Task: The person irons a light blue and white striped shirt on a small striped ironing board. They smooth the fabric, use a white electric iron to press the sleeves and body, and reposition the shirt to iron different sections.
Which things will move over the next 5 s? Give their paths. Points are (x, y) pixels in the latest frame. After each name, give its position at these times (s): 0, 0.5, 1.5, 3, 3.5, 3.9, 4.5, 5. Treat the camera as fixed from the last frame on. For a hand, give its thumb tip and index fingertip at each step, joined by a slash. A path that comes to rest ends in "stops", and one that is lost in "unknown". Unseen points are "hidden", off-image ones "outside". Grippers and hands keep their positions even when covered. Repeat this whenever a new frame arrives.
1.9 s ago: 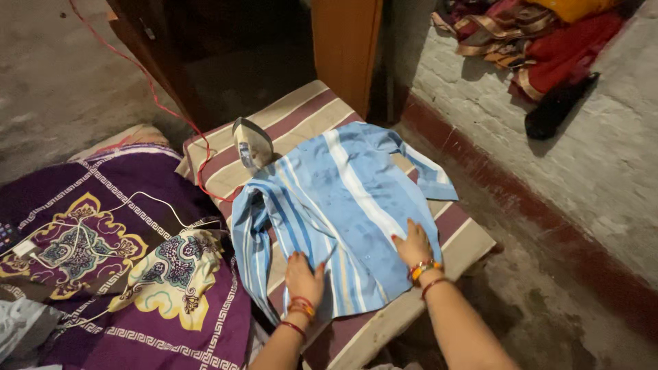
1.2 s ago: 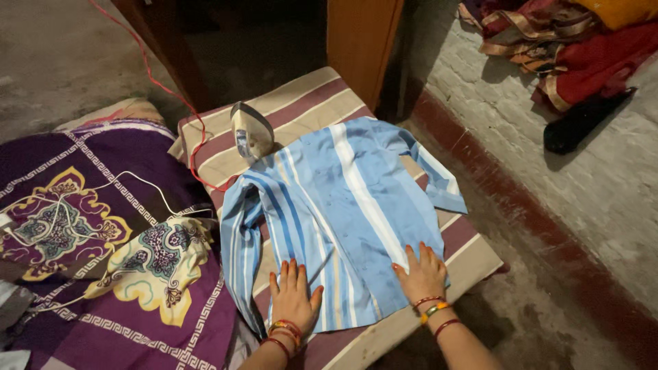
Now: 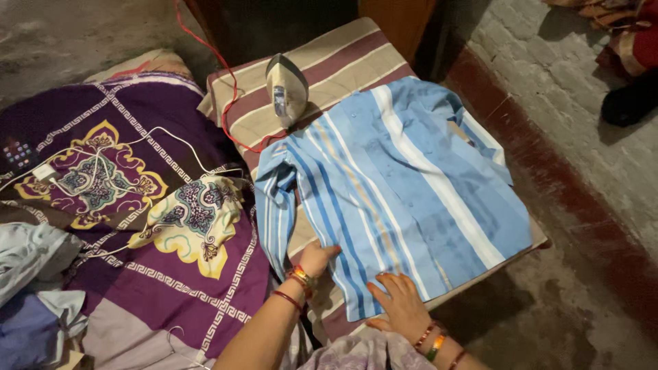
light blue and white striped shirt: (396, 195) (394, 210) (388, 195) (389, 189) (379, 167) (380, 170) (374, 170) (378, 177)
left hand: (338, 248)/(340, 241) (304, 200)/(301, 193) (352, 232)/(336, 205) (355, 226)/(342, 202) (354, 230)/(341, 205) (355, 232)/(342, 207) (353, 237)/(341, 212) (352, 236)/(339, 211)
right hand: (370, 319)/(372, 286) (391, 327)/(390, 324) (365, 137)/(362, 132) (353, 138)/(360, 138) (371, 105)/(365, 99) (338, 98)/(339, 94) (344, 84)/(355, 67) (399, 105)/(406, 89)

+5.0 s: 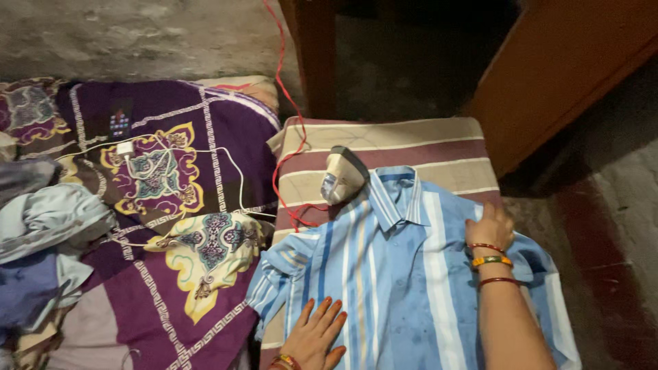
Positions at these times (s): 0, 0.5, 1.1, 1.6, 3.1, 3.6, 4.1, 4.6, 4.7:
light blue and white striped shirt: (409, 288) (409, 299) (405, 320) (406, 319) (415, 347) (421, 332) (417, 335) (422, 332) (422, 332)
left hand: (341, 350)/(341, 314) (342, 349)/(344, 312) (345, 342)/(347, 310) (346, 340)/(346, 305) (349, 351)/(347, 316) (280, 243)/(272, 233) (305, 296)/(295, 290) (337, 202)/(318, 184) (339, 196)/(328, 186)
right hand: (469, 222)/(486, 207) (492, 245)/(512, 227) outside outside (393, 362)/(421, 340) (395, 362)/(421, 340) (394, 361)/(421, 341) (396, 356)/(422, 334) (396, 355)/(422, 333)

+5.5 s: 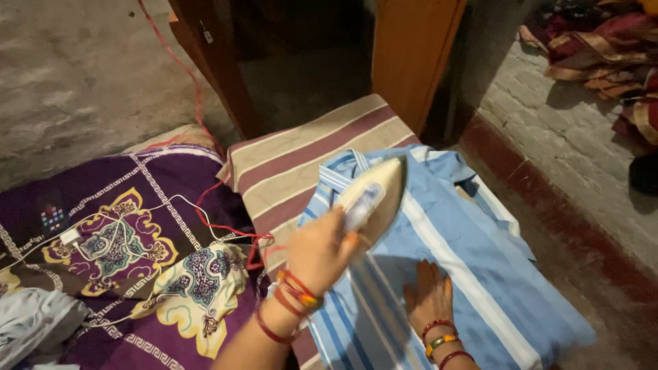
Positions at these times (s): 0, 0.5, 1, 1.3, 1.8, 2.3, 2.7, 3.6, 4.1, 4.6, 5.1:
light blue and white striped shirt: (416, 269) (416, 269) (412, 261) (408, 261) stops
white electric iron with red cord: (365, 208) (370, 281) (367, 284) (367, 284) (367, 284) (367, 284) (367, 284) (367, 284) (362, 286) (346, 261) (324, 229)
left hand: (356, 234)/(343, 213) (383, 268)/(363, 268) (298, 217)/(295, 219) (309, 224)/(303, 229) (284, 201)/(290, 210) (278, 194)/(274, 193) (328, 221)/(319, 204) (329, 316)/(320, 298) (327, 318)/(318, 298) (335, 318)/(318, 297) (338, 320)/(319, 299)
right hand: (406, 287)/(421, 263) (424, 289)/(430, 265) (423, 288)/(429, 265) (423, 288)/(428, 265) (424, 289)/(429, 267) (424, 289)/(428, 268) (424, 290)/(427, 268) (393, 275)/(401, 265) (363, 279)/(370, 262) (344, 250)/(354, 241) (319, 216)/(329, 204)

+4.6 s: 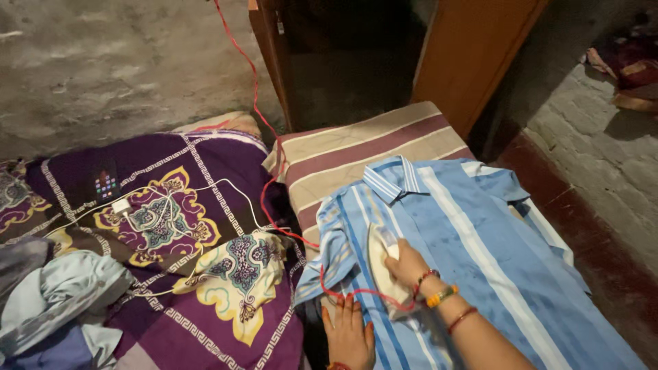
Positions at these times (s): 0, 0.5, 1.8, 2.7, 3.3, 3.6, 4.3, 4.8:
light blue and white striped shirt: (447, 269) (447, 269) (447, 269) (447, 269) (447, 269) (447, 269) (447, 269) (446, 288)
white electric iron with red cord: (389, 269) (369, 234) (422, 296) (423, 276) (424, 321) (423, 339) (444, 327) (410, 341)
left hand: (371, 324)/(356, 301) (372, 327)/(355, 303) (371, 320)/(357, 298) (358, 324)/(355, 303) (362, 326)/(359, 303) (361, 323)/(358, 302) (366, 327)/(362, 305) (338, 297)/(325, 292)
right hand: (386, 258)/(396, 249) (364, 220)/(374, 209) (417, 282)/(437, 274) (419, 252)/(452, 246) (418, 308)/(431, 305) (416, 326)/(433, 315) (434, 308)/(464, 294) (401, 330)/(406, 305)

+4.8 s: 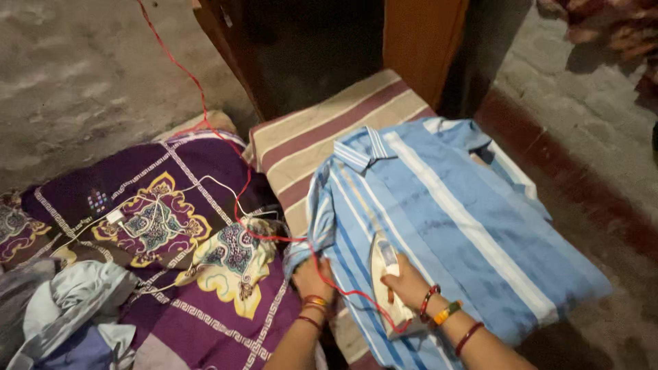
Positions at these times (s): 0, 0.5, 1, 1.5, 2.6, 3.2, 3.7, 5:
light blue and white striped shirt: (427, 234) (432, 235) (428, 224) (423, 219) (424, 226) stops
white electric iron with red cord: (392, 283) (343, 174) (426, 226) (407, 258) (406, 255) (372, 226) (372, 238) (352, 190)
left hand: (326, 259)/(314, 257) (314, 245)/(294, 242) (273, 208)/(270, 205) (293, 203)/(292, 204) (339, 283)/(321, 268) (327, 278)/(331, 284) (329, 276)/(334, 285) (336, 283)/(337, 289)
right hand: (384, 275)/(388, 254) (352, 172)/(352, 157) (425, 221)/(424, 202) (403, 255)/(398, 246) (404, 249)/(403, 240) (363, 212)/(370, 201) (363, 227)/(367, 213) (347, 179)/(356, 165)

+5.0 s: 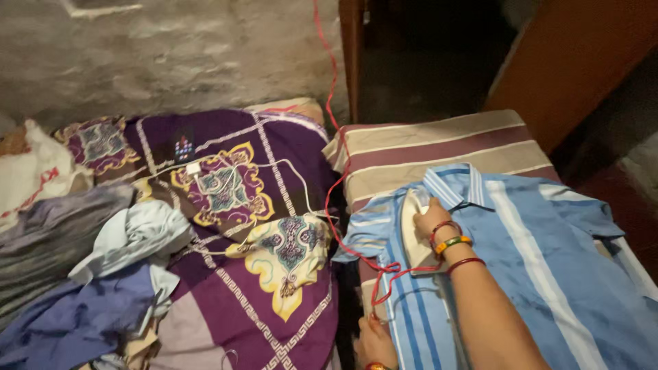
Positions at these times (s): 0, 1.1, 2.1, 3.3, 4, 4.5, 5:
white electric iron with red cord: (419, 230) (448, 318) (422, 335) (479, 344) (474, 355) outside (521, 353)
left hand: (373, 320)/(371, 326) (372, 311)/(371, 321) (373, 314)/(373, 322) (395, 312)/(369, 320) stops
right hand: (418, 218)/(432, 205) (446, 309)/(462, 293) (423, 328)/(431, 307) (481, 333)/(500, 321) (478, 347)/(494, 338) outside/(526, 360) (523, 344)/(549, 341)

